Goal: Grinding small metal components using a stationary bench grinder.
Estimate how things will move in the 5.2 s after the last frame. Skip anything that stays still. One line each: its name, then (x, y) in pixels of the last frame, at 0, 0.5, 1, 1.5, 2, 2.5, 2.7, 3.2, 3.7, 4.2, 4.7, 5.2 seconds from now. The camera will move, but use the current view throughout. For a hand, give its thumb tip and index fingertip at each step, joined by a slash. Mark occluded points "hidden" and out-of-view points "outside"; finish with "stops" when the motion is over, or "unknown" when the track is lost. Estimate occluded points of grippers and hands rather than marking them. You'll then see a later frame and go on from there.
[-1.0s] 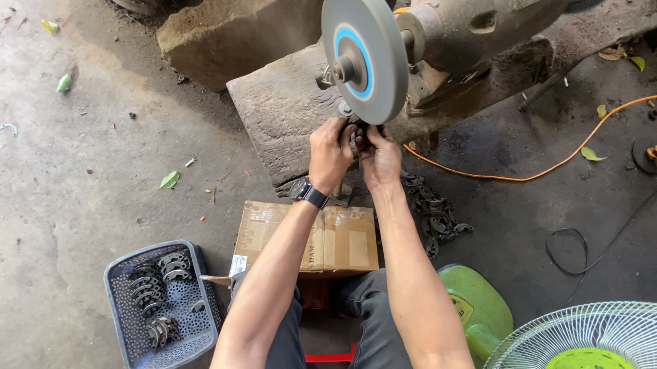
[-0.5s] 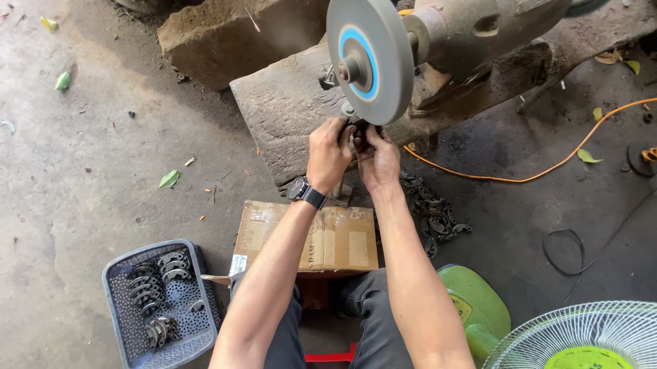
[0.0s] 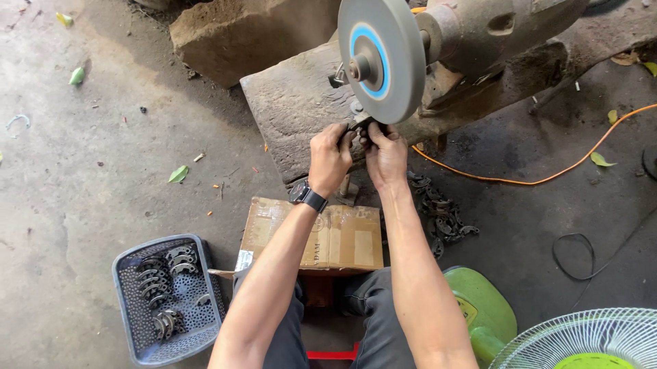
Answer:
small curved metal brake shoe: (361, 122) (360, 122) (355, 122) (354, 118) (361, 121) (360, 121) (355, 119) (352, 125) (354, 120) (357, 123) (340, 123) (350, 122)
left hand: (349, 134)/(349, 127) (348, 132)/(349, 125) (345, 135)/(345, 129) (336, 133)/(336, 124) (353, 132)/(352, 124) (351, 131)/(350, 122) (345, 134)/(345, 126) (343, 140)/(345, 134) (346, 138)/(344, 131) (350, 138)/(349, 129) (323, 140)/(322, 130) (338, 142)/(337, 135)
right hand: (373, 123)/(373, 116) (374, 123)/(373, 115) (369, 122)/(367, 114) (362, 122)/(362, 114) (379, 120)/(377, 113) (376, 118)/(373, 111) (366, 120)/(365, 111) (365, 123)/(361, 114) (364, 120)/(360, 113) (371, 122)/(368, 114) (349, 126)/(345, 122) (358, 123)/(356, 112)

